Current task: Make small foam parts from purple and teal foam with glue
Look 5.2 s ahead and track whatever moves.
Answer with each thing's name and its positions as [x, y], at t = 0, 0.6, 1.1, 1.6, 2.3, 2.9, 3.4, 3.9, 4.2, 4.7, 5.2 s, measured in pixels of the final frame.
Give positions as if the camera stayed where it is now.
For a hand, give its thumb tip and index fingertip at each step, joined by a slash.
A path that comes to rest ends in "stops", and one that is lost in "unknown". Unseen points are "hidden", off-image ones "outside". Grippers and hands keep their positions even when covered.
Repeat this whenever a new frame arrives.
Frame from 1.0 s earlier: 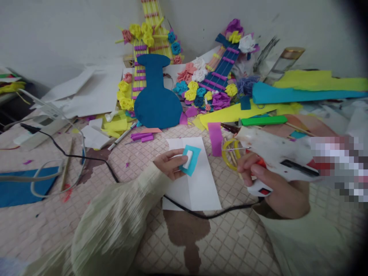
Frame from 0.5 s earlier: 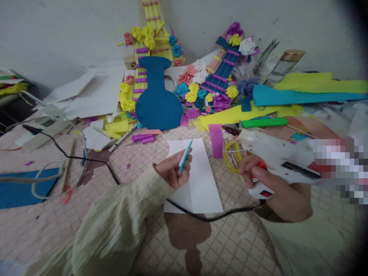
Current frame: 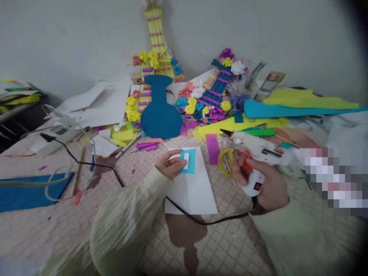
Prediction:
teal foam rectangle with white strip: [187, 161] [202, 154] [200, 165] [206, 172] [209, 178] [208, 177] [205, 175] [202, 169] [202, 171] [201, 170] [199, 172]
white hot glue gun: [258, 151] [243, 133] [235, 148] [235, 154] [247, 157] [252, 154] [253, 152] [246, 144] [240, 147] [225, 156] [229, 155]
left hand: [188, 161]/[182, 153] [201, 159]/[193, 140] [202, 170]/[197, 151] [201, 175]/[204, 170] [199, 180]/[204, 177] [201, 179]/[201, 177] [198, 178]/[198, 176] [202, 175]/[196, 169] [202, 173]/[197, 170] [205, 172]/[201, 171] [202, 169]/[201, 170]
right hand: [246, 160]/[243, 166] [223, 144]/[221, 137] [212, 161]/[215, 152] [209, 174]/[208, 165] [212, 181]/[214, 166] [215, 172]/[216, 164] [219, 168]/[222, 158] [230, 148]/[232, 153] [220, 157]/[221, 154] [206, 177]/[206, 167] [212, 172]/[213, 163]

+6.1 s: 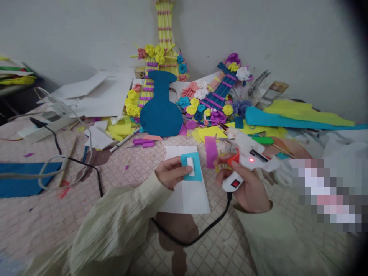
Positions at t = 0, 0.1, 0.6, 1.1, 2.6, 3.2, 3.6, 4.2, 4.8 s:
teal foam rectangle with white strip: [191, 166] [186, 162] [182, 154] [185, 157] [185, 158] [183, 157] [182, 156] [180, 154] [178, 152]
white hot glue gun: [247, 154] [246, 155] [218, 168] [220, 166] [221, 166] [221, 167] [221, 168] [219, 169] [218, 171]
left hand: [194, 168]/[193, 162] [189, 162]/[188, 157] [184, 159]/[181, 153] [185, 160]/[184, 153] [186, 162]/[185, 155] [185, 159]/[184, 155] [183, 159]/[182, 153] [182, 157]/[180, 151] [178, 155]/[177, 150]
right hand: [231, 162]/[224, 161] [232, 165]/[225, 165] [221, 181]/[213, 191] [221, 180]/[216, 192] [221, 180]/[218, 197] [221, 181]/[221, 201] [220, 182]/[220, 202] [218, 183]/[220, 203] [217, 185]/[219, 206]

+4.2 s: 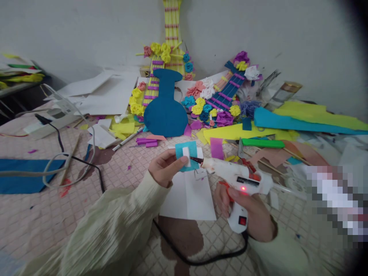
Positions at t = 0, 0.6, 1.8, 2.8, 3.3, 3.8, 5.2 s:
teal foam rectangle with white strip: [186, 156] [184, 154] [150, 130] [169, 146] [186, 158] [187, 160] [184, 157]
white hot glue gun: [236, 177] [234, 179] [220, 166] [188, 165] [198, 169] stops
yellow-handled scissors: hidden hidden hidden [233, 164] [234, 168] [260, 176] [255, 179]
red-handled scissors: [248, 165] [248, 165] [248, 165] [248, 165] [248, 165] [280, 182] [271, 179]
thin wooden stick: hidden hidden hidden hidden hidden [234, 175] [205, 180]
left hand: [188, 160]/[187, 152] [184, 157]/[183, 151] [151, 135]/[148, 129] [169, 151]/[164, 142] [186, 163]/[182, 155] [187, 164]/[184, 156] [185, 159]/[182, 156]
right hand: [227, 189]/[229, 211] [226, 191]/[228, 214] [214, 173]/[212, 185] [205, 171]/[203, 175] [240, 179]/[236, 178] [267, 187]/[263, 179] [208, 182]/[201, 172]

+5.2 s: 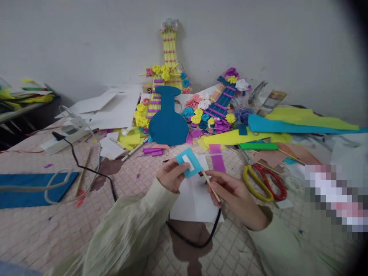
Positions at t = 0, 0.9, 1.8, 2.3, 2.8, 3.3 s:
teal foam rectangle with white strip: [189, 163] [195, 168] stops
left hand: [190, 163]/[187, 161] [196, 168]/[193, 166] [197, 169]/[195, 167] stops
right hand: [212, 183]/[205, 175] [214, 189]/[205, 178] [211, 194]/[203, 180] [210, 193]/[202, 180] [211, 194]/[201, 181] [216, 192]/[208, 180]

